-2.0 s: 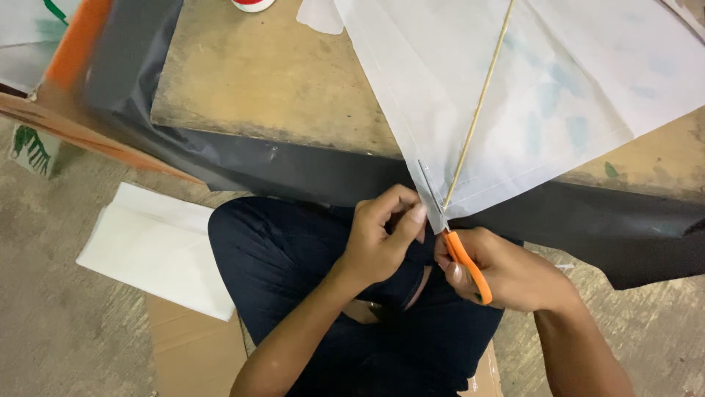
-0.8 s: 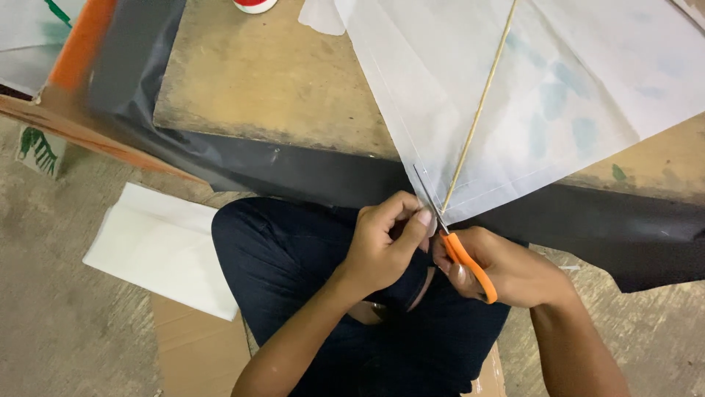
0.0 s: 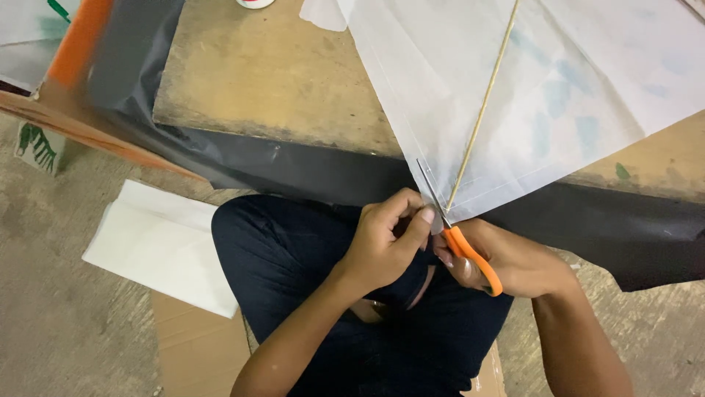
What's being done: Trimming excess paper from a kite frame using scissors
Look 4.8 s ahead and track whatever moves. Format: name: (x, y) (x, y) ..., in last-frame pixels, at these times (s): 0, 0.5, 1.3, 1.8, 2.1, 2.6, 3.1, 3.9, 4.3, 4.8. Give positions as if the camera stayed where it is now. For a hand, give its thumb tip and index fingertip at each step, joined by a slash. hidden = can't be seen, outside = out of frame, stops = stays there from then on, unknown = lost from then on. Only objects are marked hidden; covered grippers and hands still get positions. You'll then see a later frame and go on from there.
right hand: (439, 255)/(456, 269) (435, 254)/(463, 270) (440, 254)/(460, 268) (433, 251)/(456, 262) (432, 252)/(456, 265) (428, 248)/(457, 265) (439, 258)/(473, 285) (437, 259)/(465, 275) (434, 252)/(463, 272) (433, 249)/(456, 266)

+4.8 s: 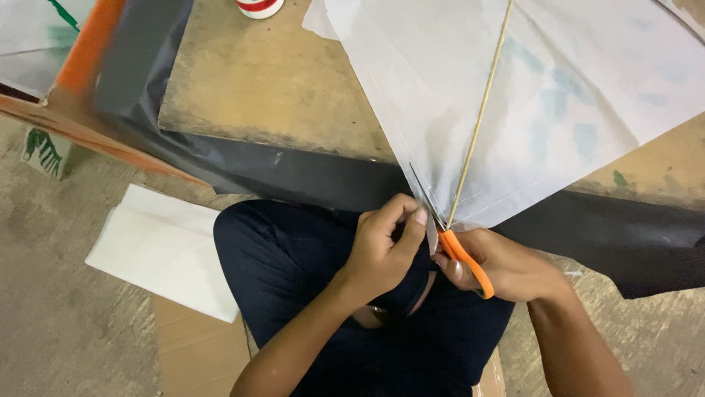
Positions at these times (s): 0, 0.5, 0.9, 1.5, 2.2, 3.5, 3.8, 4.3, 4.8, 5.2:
orange-handled scissors: (447, 237) (439, 234) (438, 233) (436, 230) (437, 231) (435, 233) (434, 230) (433, 229) (430, 224) (431, 221)
white paper kite with bamboo frame: (502, 75) (495, 73) (492, 71) stops
left hand: (420, 208)/(422, 228) (420, 208)/(420, 224) (416, 205)/(419, 224) (413, 205)/(415, 222) (416, 203)/(419, 224) (412, 208)/(411, 228) (413, 206)/(413, 227) (400, 199)/(403, 215) (404, 196)/(407, 210) (407, 200)/(411, 214)
right hand: (433, 254)/(456, 271) (426, 265)/(454, 276) (423, 258)/(443, 268) (425, 253)/(439, 260) (430, 253)/(407, 248) (433, 260)/(414, 254) (429, 252)/(416, 255) (424, 252)/(418, 256) (421, 248)/(423, 259) (418, 238)/(434, 261)

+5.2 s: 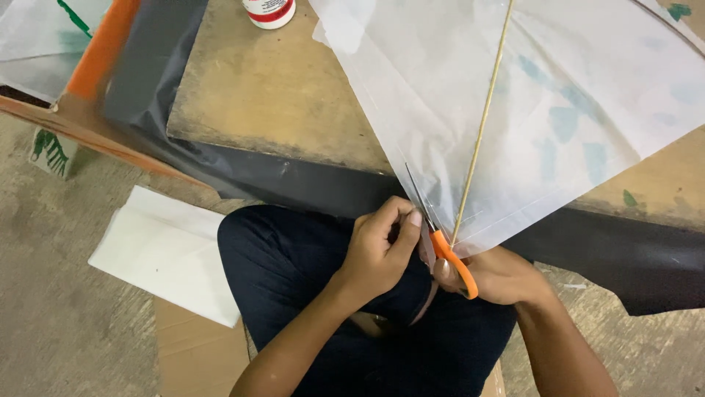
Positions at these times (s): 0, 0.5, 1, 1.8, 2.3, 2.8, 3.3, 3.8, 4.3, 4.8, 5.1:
orange-handled scissors: (437, 237) (438, 237) (445, 247) (492, 260) (462, 236) (465, 227) (452, 229) (446, 231) (441, 230) (436, 230) (434, 230)
left hand: (414, 215)/(417, 229) (416, 219)/(418, 235) (414, 213)/(416, 227) (413, 217)/(409, 234) (417, 218)/(412, 234) (418, 214)/(410, 234) (415, 217)/(413, 231) (413, 216)/(406, 234) (402, 205)/(398, 221) stops
right hand: (424, 254)/(439, 277) (427, 253)/(450, 274) (432, 272)/(455, 286) (496, 273)/(527, 306) (459, 235)/(495, 281) (447, 236)/(517, 274) (436, 241)/(507, 273) (431, 257)/(501, 288) (426, 252)/(491, 290) (419, 242)/(470, 277) (419, 255)/(479, 287)

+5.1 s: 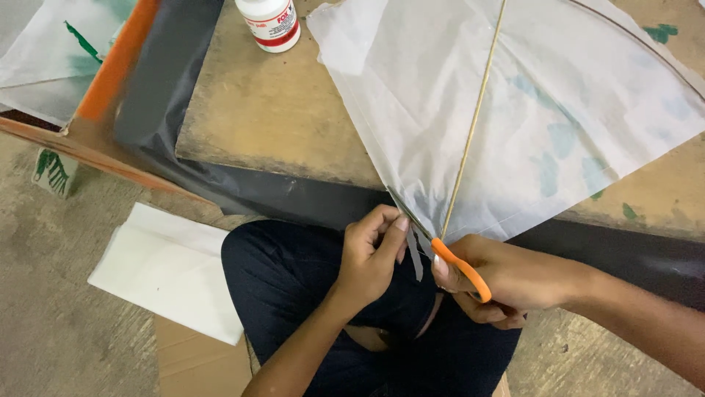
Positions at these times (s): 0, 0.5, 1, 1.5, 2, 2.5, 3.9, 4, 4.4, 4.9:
orange-handled scissors: (438, 245) (437, 242) (437, 243) (439, 239) (440, 241) (456, 248) (470, 225) (480, 198) (481, 111) (536, 54)
white paper kite with bamboo frame: (486, 100) (485, 100) (481, 99) (482, 98) (484, 99) (486, 100) (492, 96) (492, 97) (491, 94) (496, 89)
left hand: (405, 220)/(407, 236) (407, 223)/(407, 241) (409, 223)/(409, 239) (412, 223)/(413, 239) (413, 226)/(414, 240) (415, 229)/(413, 248) (400, 195)/(404, 215) (398, 190)/(402, 205) (405, 197)/(400, 184) (414, 155)/(396, 145)
right hand: (425, 269)/(484, 300) (425, 258)/(477, 288) (420, 264)/(464, 290) (422, 255)/(477, 285) (421, 255)/(474, 291) (448, 268)/(497, 303) (467, 230)/(501, 286) (497, 197)/(482, 251) (479, 96)/(455, 166) (529, 53)/(484, 90)

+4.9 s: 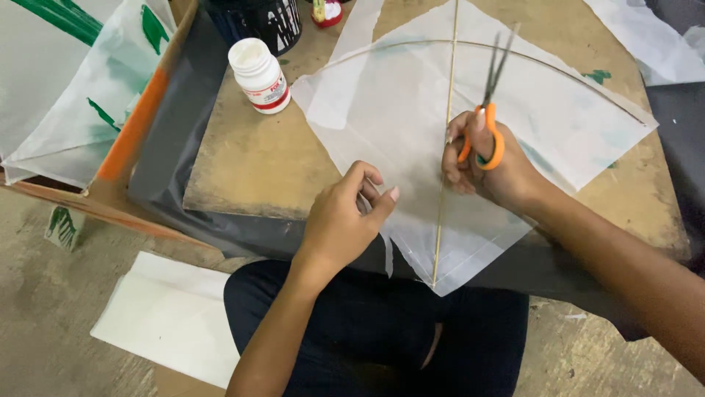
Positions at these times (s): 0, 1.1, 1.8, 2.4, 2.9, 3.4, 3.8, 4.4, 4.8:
orange-handled scissors: (485, 108) (538, 52) (552, 37) (493, 140) (495, 199) (503, 204) (503, 206) (482, 204) (469, 203)
white paper kite with bamboo frame: (452, 140) (491, 102) (507, 76) (501, 76) (498, 76) (496, 83) (494, 87) (491, 94) (487, 89)
left hand: (394, 195)/(379, 187) (474, 110)/(469, 81) (443, 102)/(445, 83) (434, 195)/(417, 201) (426, 200)/(422, 204) (425, 196)/(422, 198) (424, 193)/(420, 195) (425, 191)/(422, 193) (427, 188)/(411, 200)
right hand: (478, 108)/(449, 137) (504, 58)/(493, 84) (525, 45)/(504, 66) (528, 129)/(499, 194) (503, 193)/(516, 243) (512, 190)/(530, 243) (521, 189)/(530, 244) (495, 187)/(501, 248) (479, 191)/(488, 256)

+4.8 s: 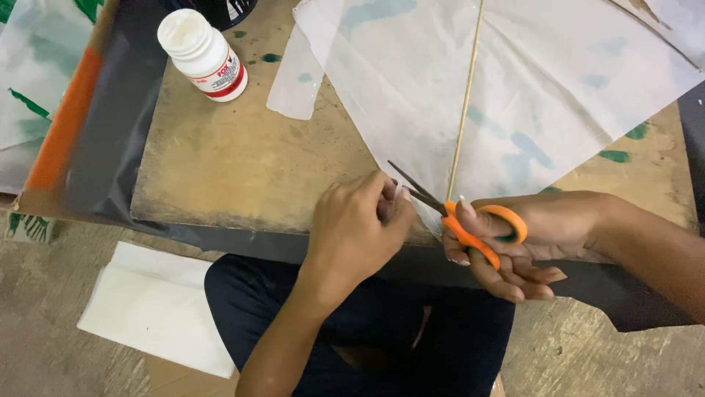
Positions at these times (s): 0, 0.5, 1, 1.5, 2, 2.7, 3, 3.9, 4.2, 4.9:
orange-handled scissors: (452, 213) (448, 189) (430, 200) (428, 203) (422, 207) (419, 210) (420, 210) (412, 215) (411, 215) (403, 210)
left hand: (404, 195)/(385, 209) (394, 194)/(374, 224) (402, 201)/(385, 223) (394, 192)/(385, 209) (389, 205)/(383, 225) (372, 172)/(366, 187) (375, 175)/(370, 185) (369, 180)/(371, 189) stops
right hand: (462, 203)/(473, 270) (451, 170)/(463, 242) (423, 195)/(440, 257) (408, 202)/(436, 258) (407, 203)/(430, 264) (400, 217)/(437, 273) (403, 215)/(430, 266) (397, 221)/(425, 270) (396, 226)/(424, 270) (384, 215)/(411, 261)

